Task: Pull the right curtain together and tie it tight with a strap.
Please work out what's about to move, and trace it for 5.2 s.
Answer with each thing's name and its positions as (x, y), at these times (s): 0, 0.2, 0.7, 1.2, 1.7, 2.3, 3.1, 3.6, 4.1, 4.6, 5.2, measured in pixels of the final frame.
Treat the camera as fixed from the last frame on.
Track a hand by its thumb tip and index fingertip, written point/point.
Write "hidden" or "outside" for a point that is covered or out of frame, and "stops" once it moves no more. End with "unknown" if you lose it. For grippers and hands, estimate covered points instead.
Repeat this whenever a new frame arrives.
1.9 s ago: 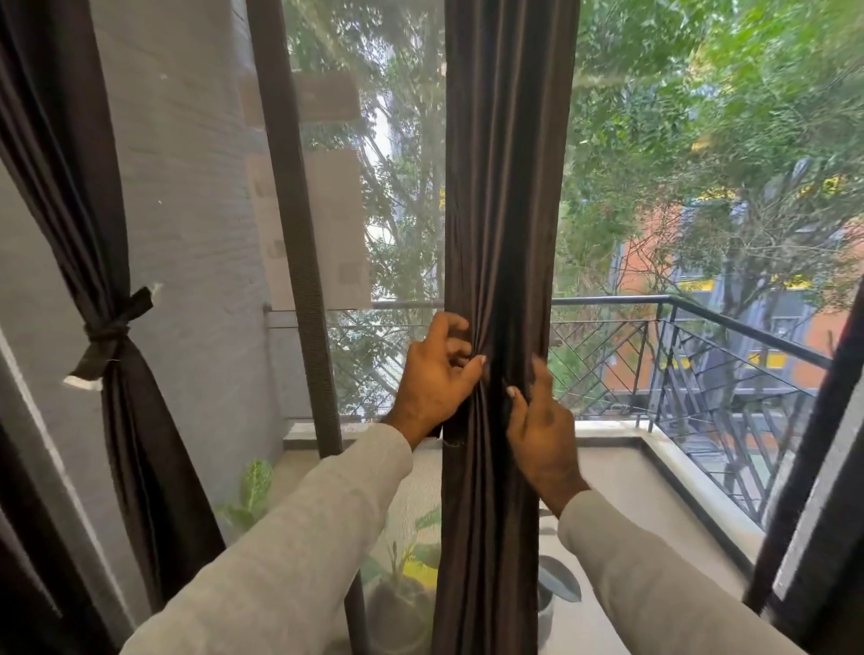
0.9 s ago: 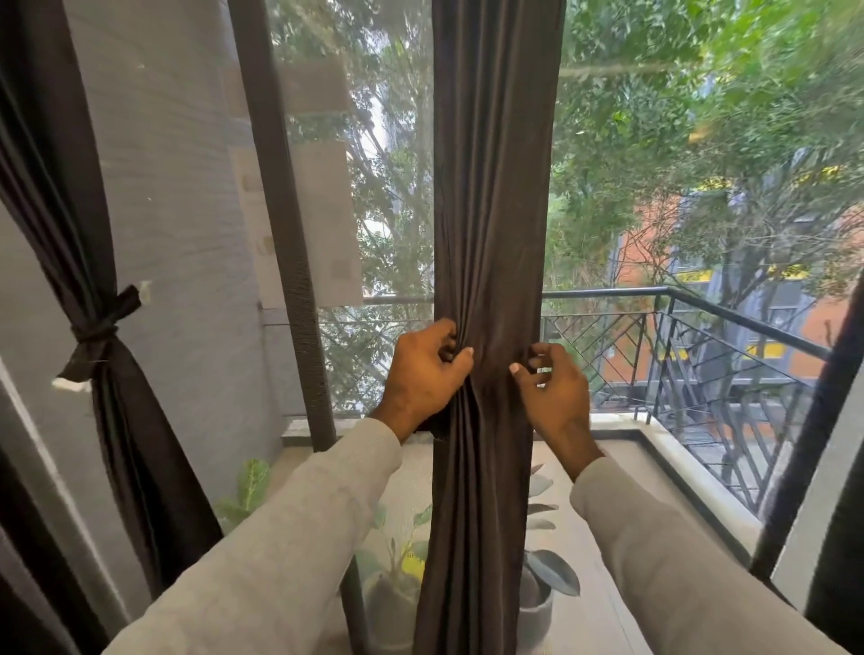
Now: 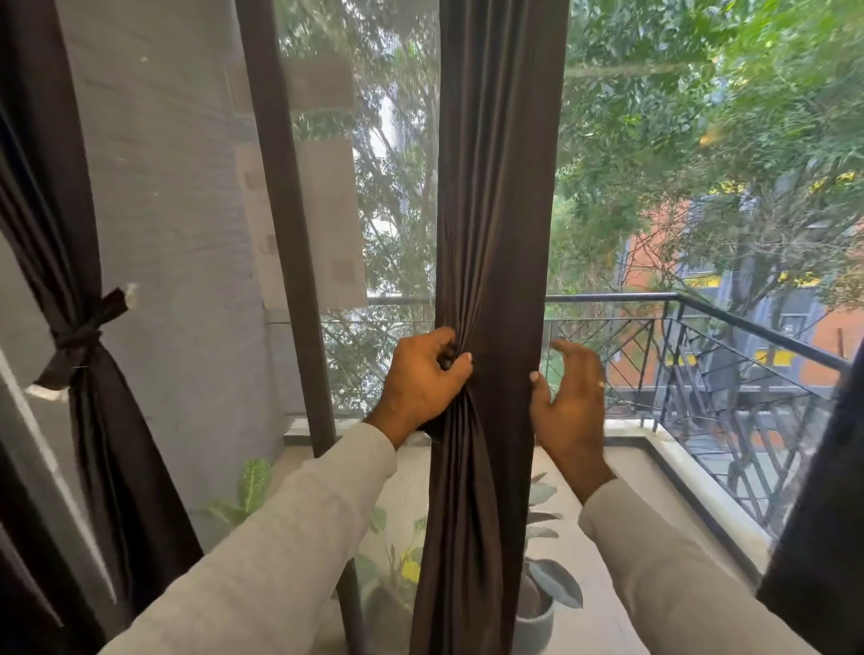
dark brown curtain: (491, 328) (495, 322) (473, 337) (476, 334) (474, 337) (452, 341) (488, 344) (481, 342) (472, 338) (462, 333) (455, 335)
left hand: (467, 353)/(454, 363) (471, 350)/(457, 364) (492, 360)/(465, 375) (486, 354)/(466, 372) (466, 356)/(470, 350) (420, 360)/(445, 344) (462, 360)/(467, 342) (476, 360)/(463, 361) (459, 359)/(462, 336) (467, 345)/(450, 355) (444, 351)/(448, 338)
right hand: (537, 375)/(549, 347) (531, 364)/(534, 366) (488, 415)/(480, 380) (488, 379)/(491, 361) (516, 381)/(514, 366) (486, 380)/(487, 363) (500, 370)/(509, 368) (505, 386)/(507, 372) (505, 374)/(507, 356) (478, 393)/(470, 372) (477, 375)/(476, 371)

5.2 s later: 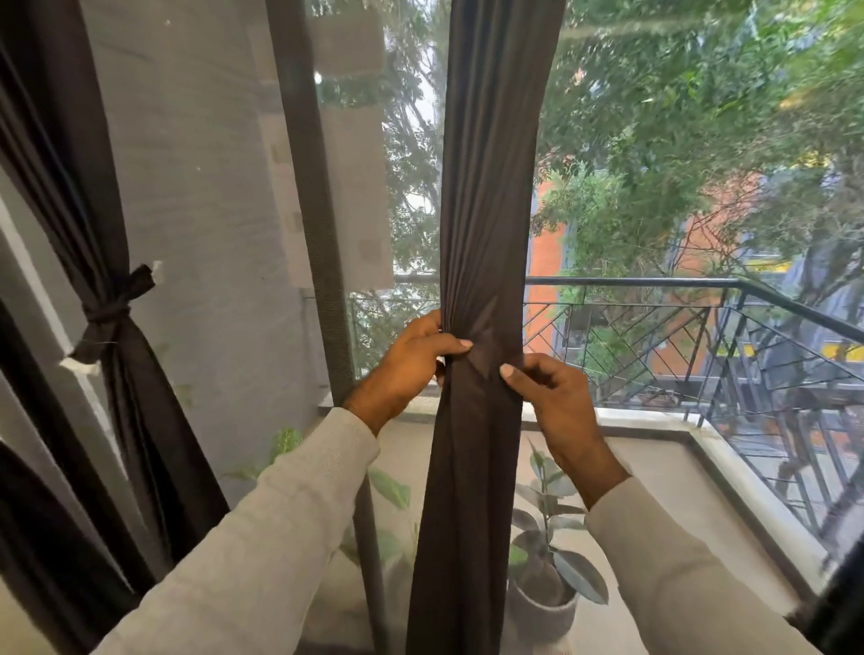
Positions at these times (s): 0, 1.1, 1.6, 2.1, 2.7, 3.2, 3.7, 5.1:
dark brown curtain: (483, 324) (495, 319) (504, 327) (531, 342) (532, 326) (523, 322) (542, 322) (525, 309)
brown fabric tie strap: hidden (487, 344) (532, 467) (583, 472) (549, 417) (533, 411) (537, 428) (536, 370)
left hand: (470, 342)/(475, 328) (484, 350)/(483, 334) (504, 352)/(485, 342) (499, 367)/(493, 354) (537, 390)/(520, 372) (526, 384)/(487, 375) (506, 409)/(522, 387) (527, 389)/(531, 352)
right hand: (505, 368)/(505, 364) (506, 358)/(498, 337) (526, 388)/(506, 363) (534, 400)/(531, 379) (531, 398)/(537, 383) (555, 401)/(543, 392) (552, 413)/(544, 399) (546, 368)/(558, 389)

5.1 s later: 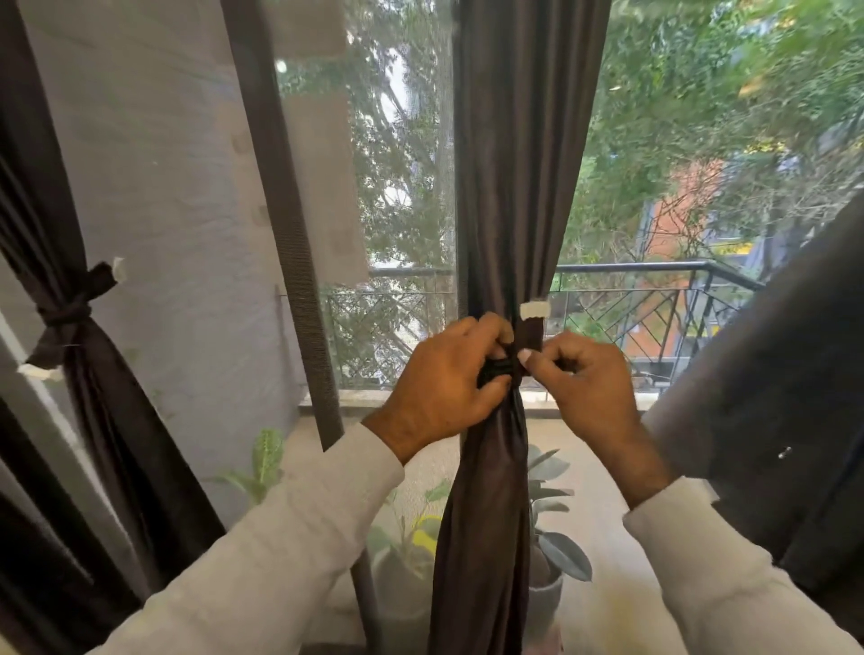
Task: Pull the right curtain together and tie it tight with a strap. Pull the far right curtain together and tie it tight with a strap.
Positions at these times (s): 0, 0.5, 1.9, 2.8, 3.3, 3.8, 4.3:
dark brown curtain: (499, 297) (501, 294) (490, 337) (480, 334) outside stops
brown fabric tie strap: (513, 358) (513, 357) (481, 391) (457, 386) (515, 398) (588, 414) hidden
left hand: (505, 377)/(507, 340) (498, 366)/(503, 346) (471, 403)/(457, 398) (437, 404)/(427, 396) (566, 433)/(541, 437) outside outside
right hand: (524, 356)/(536, 375) (517, 367)/(524, 366) (512, 372)/(530, 349) (507, 356)/(521, 354) (643, 424)/(673, 426) outside outside

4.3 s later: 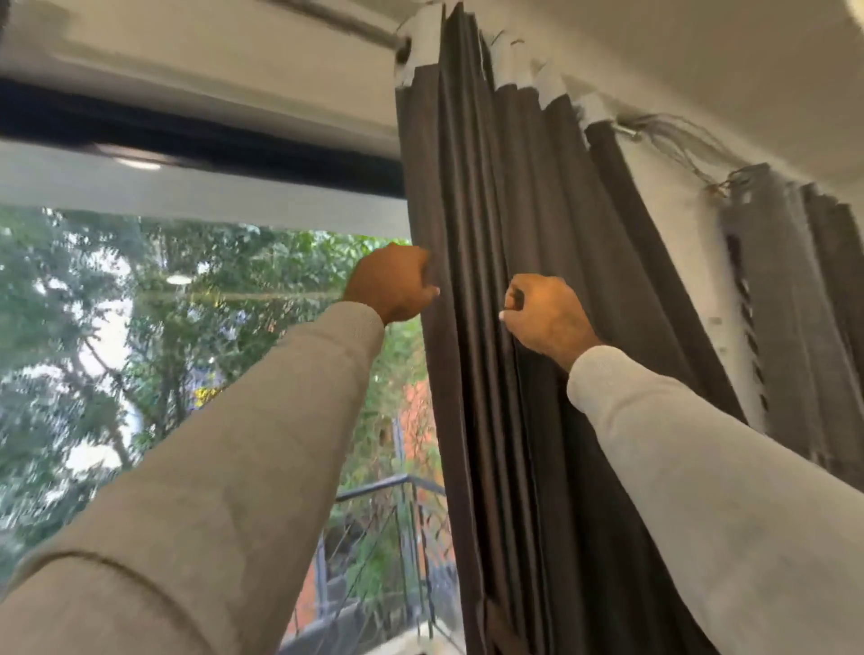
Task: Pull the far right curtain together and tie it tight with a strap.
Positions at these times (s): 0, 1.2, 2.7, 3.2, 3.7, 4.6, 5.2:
dark brown curtain: (499, 365) (390, 245) (267, 219) (301, 221) (280, 217) (240, 202) (287, 231)
left hand: (439, 288)/(422, 280) (282, 94)/(265, 77) (212, 81)/(224, 82) (183, 50)/(201, 49) (199, 40)/(211, 46) outside (250, 88)/(293, 105)
right hand: (509, 315)/(517, 314) (434, 146)/(440, 142) (272, 135)/(248, 110) (375, 129)/(397, 126) (341, 67)/(343, 54) (327, 19)/(307, 22) (301, 86)/(248, 89)

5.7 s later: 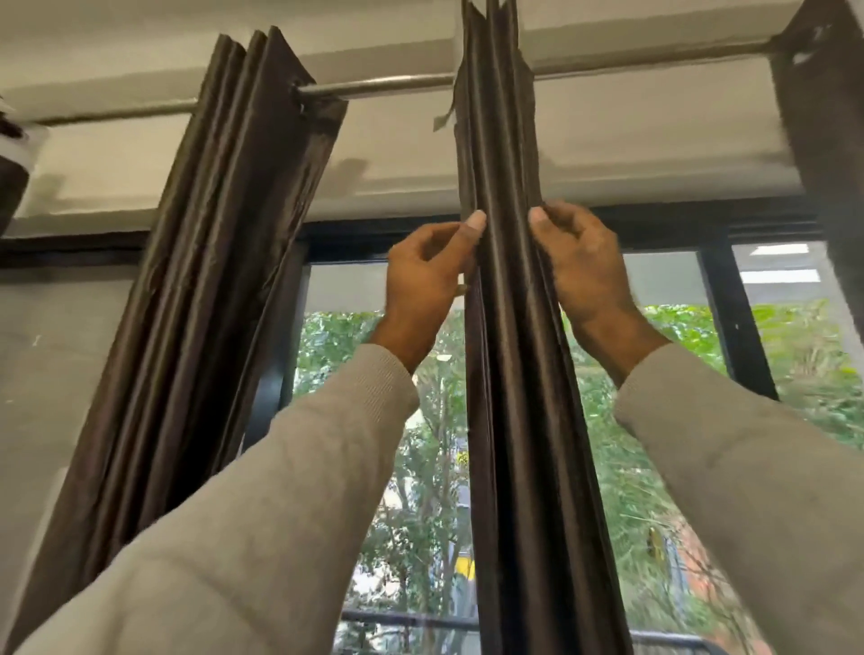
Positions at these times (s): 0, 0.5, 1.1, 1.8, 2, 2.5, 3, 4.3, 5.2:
dark brown curtain: (516, 331) (511, 360) (502, 485) outside outside outside outside outside outside
left hand: (468, 216)/(473, 239) (481, 298)/(442, 266) (449, 407)/(454, 390) outside outside outside outside outside outside
right hand: (543, 212)/(535, 212) (556, 287)/(544, 278) (519, 372)/(537, 384) outside outside outside outside outside outside

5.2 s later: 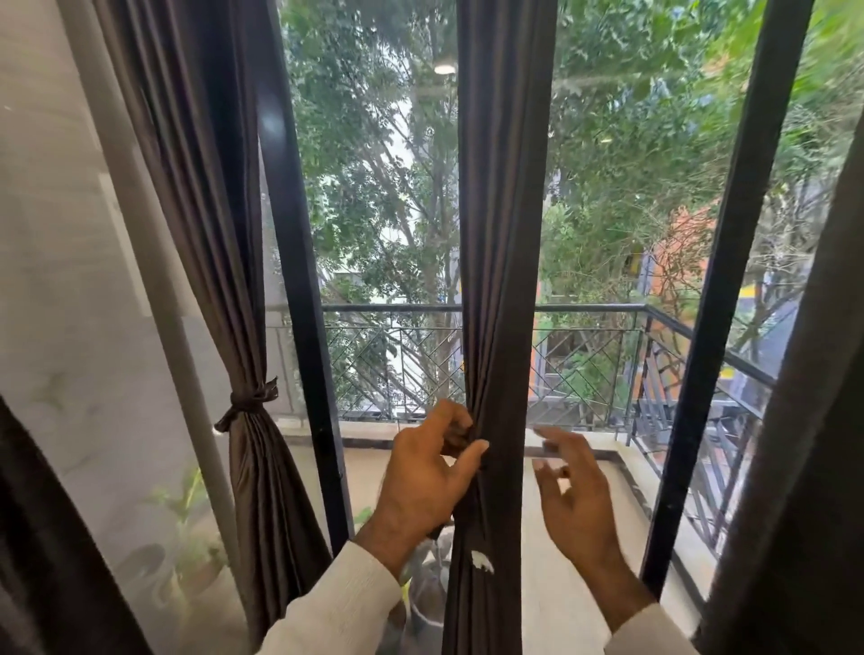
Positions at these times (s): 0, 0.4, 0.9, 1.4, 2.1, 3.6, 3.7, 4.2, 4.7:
dark brown curtain: (498, 324) (495, 336) (489, 367) (467, 360) (480, 361) (483, 363) (474, 363) (471, 362) (469, 356)
left hand: (482, 440)/(468, 429) (461, 449)/(475, 434) (466, 436)/(468, 420) (436, 441)/(427, 432) (464, 435)/(461, 418) (468, 431)/(461, 412) (455, 426)/(451, 411) (457, 412)/(457, 403) (466, 427)/(453, 387)
right hand: (541, 456)/(532, 430) (524, 451)/(532, 425) (510, 490)/(504, 473) (500, 463)/(510, 434) (468, 499)/(457, 478) (478, 477)/(461, 460) (500, 465)/(481, 441) (476, 468)/(470, 462) (478, 456)/(483, 434)

